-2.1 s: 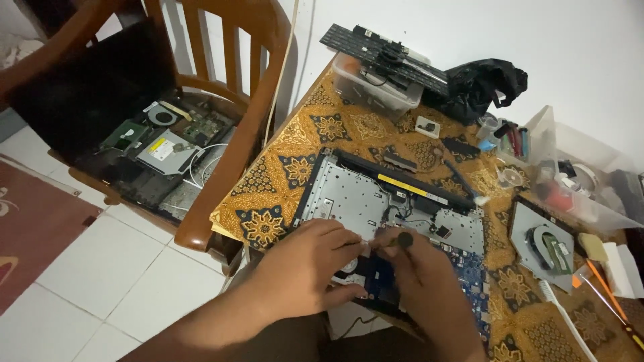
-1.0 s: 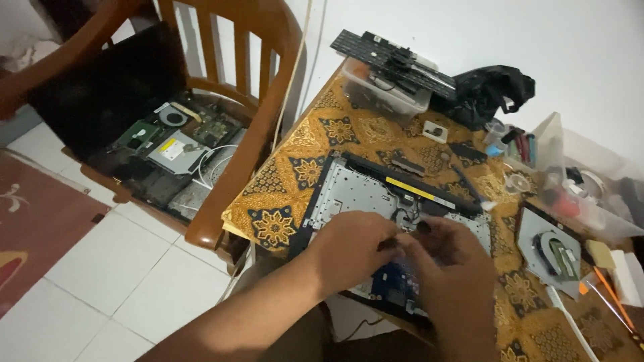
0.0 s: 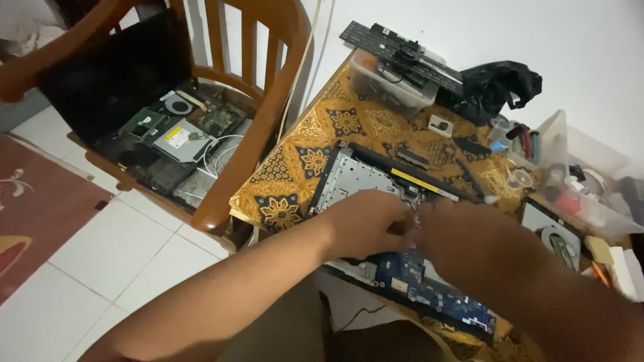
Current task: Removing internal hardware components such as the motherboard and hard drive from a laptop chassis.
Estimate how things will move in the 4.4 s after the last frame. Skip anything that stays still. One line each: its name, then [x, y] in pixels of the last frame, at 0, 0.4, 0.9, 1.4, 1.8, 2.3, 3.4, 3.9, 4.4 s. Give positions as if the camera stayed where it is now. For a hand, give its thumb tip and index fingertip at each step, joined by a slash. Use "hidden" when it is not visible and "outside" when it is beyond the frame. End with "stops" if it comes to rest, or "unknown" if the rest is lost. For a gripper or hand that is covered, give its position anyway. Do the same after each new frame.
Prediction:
small green screwdriver: hidden hidden hidden hidden hidden hidden [471, 243] [423, 227] [417, 232]
left hand: [411, 243]/[391, 241] [392, 238]/[378, 235] [399, 239]/[384, 244] [399, 247]/[386, 243] [398, 240]/[393, 234] [384, 238]/[364, 241] [378, 246]/[386, 238] [388, 254]/[383, 240] [387, 254]/[382, 238]
right hand: [441, 248]/[434, 243] [431, 255]/[402, 232] [428, 241]/[427, 237] [436, 255]/[409, 233] [447, 247]/[429, 242] [442, 256]/[394, 229] [493, 240]/[488, 250] [428, 217]/[427, 216] [426, 222]/[427, 219]

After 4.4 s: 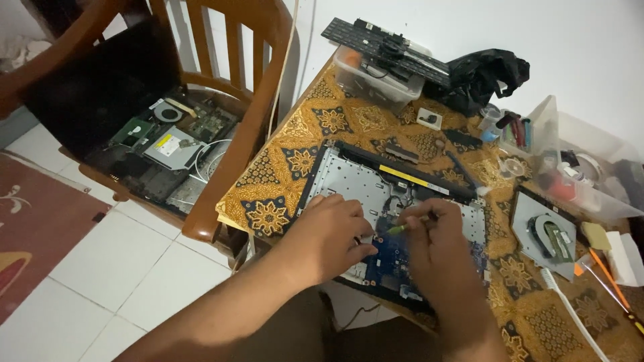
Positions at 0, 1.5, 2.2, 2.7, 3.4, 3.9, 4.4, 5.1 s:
small green screwdriver: [404, 227] hidden hidden [486, 261] [507, 284] [511, 286] [513, 288] [515, 292]
left hand: [376, 251]/[371, 235] [392, 242]/[385, 237] [376, 232]/[359, 230] [362, 242]/[366, 246] [384, 241]/[374, 238] [352, 236]/[368, 240] [373, 244]/[369, 242] [358, 239]/[369, 245]
right hand: [412, 217]/[414, 214] [436, 248]/[411, 229] [418, 249]/[411, 251] [508, 282]/[499, 271] [511, 297]/[514, 286] [510, 296]/[514, 294] [517, 300]/[514, 298] [519, 301]/[517, 294]

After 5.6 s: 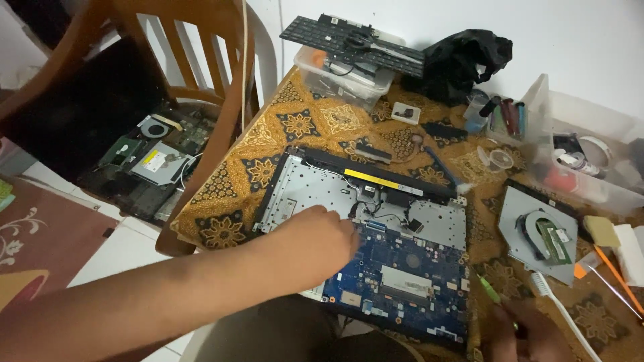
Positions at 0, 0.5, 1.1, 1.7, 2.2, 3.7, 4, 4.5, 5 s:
small green screwdriver: [495, 297] [494, 297] [455, 315] [401, 339] [547, 145] [351, 288] [352, 288] [328, 293] hidden
left hand: [317, 247]/[331, 249] [314, 247]/[326, 251] [385, 290]/[383, 291] [411, 287]/[410, 307] [323, 296]/[331, 260] [299, 295]/[312, 254] [300, 294]/[312, 252] [297, 295]/[311, 251] [330, 299]/[332, 294]
right hand: [493, 299]/[493, 303] [497, 311]/[500, 303] [460, 329]/[481, 324] [413, 315]/[411, 305] [538, 145]/[536, 172] [362, 277]/[355, 276] [357, 276]/[352, 279] [342, 291]/[319, 263] [394, 328]/[341, 274]

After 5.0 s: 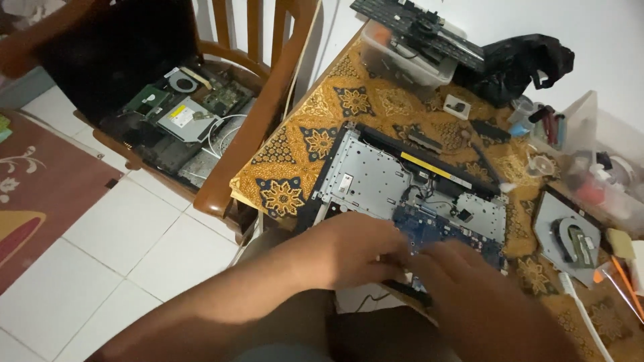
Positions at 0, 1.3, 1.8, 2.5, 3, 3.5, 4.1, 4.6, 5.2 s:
small green screwdriver: hidden hidden hidden hidden hidden [405, 269] [415, 281] [423, 291] [444, 295]
left hand: [400, 274]/[398, 269] [401, 282]/[392, 265] [405, 285]/[395, 267] [403, 288]/[396, 275] [397, 280]/[391, 268] [380, 272]/[379, 274] [382, 271]/[369, 268] [390, 258]/[372, 269] [392, 267]/[376, 276]
right hand: [445, 308]/[398, 252] [444, 292]/[414, 277] [452, 294]/[433, 279] [427, 295]/[401, 285] [449, 290]/[430, 287] [430, 293]/[428, 286] [415, 285]/[414, 279] [437, 296]/[442, 298] [436, 284]/[432, 279]

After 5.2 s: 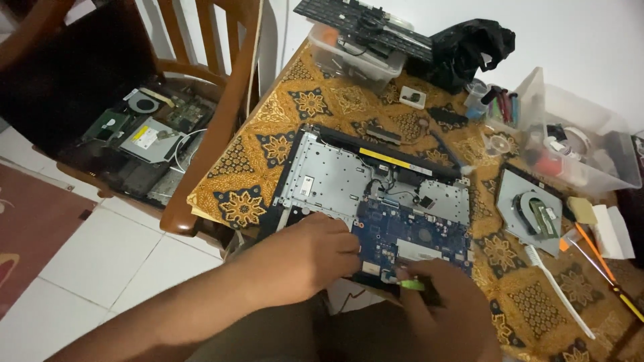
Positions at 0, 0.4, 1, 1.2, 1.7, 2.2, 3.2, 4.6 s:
small green screwdriver: [412, 285] [404, 302] [401, 309] [430, 283] [505, 140] [475, 270] [437, 309] [578, 344]
2.5-inch laptop hard drive: hidden [322, 232] [322, 232] [322, 232] [322, 232] [322, 232] [406, 269] [590, 302]
left hand: [352, 264]/[337, 275] [337, 262]/[340, 275] [408, 263]/[412, 272] [408, 271]/[423, 248] [320, 274]/[328, 207] [318, 268]/[326, 214] [386, 253]/[408, 251] [372, 299]/[388, 267]
right hand: [402, 275]/[400, 270] [397, 299]/[395, 290] [406, 292]/[396, 276] [425, 243]/[424, 276] [515, 150]/[510, 138] [458, 258]/[454, 246] [413, 283]/[411, 264] [580, 336]/[585, 311]

